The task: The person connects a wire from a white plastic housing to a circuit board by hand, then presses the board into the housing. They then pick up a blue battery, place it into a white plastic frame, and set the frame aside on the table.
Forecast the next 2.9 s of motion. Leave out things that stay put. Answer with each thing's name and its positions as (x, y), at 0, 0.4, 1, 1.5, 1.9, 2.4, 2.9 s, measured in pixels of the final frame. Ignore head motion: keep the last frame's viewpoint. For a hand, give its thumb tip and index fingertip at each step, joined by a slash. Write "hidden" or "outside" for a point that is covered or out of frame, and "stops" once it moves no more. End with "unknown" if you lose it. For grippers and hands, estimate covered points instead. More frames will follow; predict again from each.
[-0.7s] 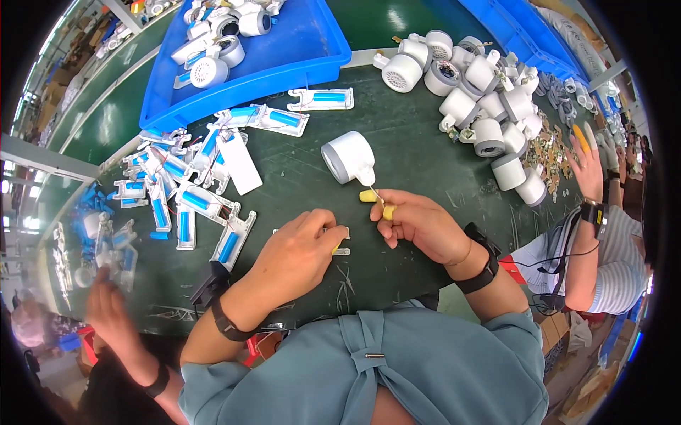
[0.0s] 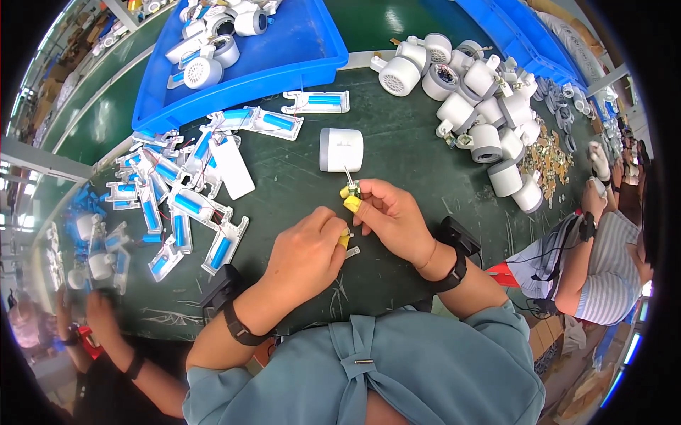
white fan head housing with wired circuit board: (342, 151) (340, 158) (339, 164) (341, 163) (343, 165) (341, 171) (339, 175)
white plastic frame with blue battery: (349, 252) (318, 251) (332, 249) (323, 248) (316, 263) stops
left hand: (341, 243)/(341, 234) (312, 244)/(313, 231) (319, 242)/(325, 230) (313, 234)/(319, 221) (316, 238)/(323, 224) (313, 240)/(321, 228) (316, 241)/(324, 230)
right hand: (353, 204)/(345, 193) (347, 223)/(335, 216) (347, 236)/(340, 235) (349, 232)/(336, 231) (350, 234)/(339, 233) (348, 240)/(340, 232) (346, 238)/(340, 230)

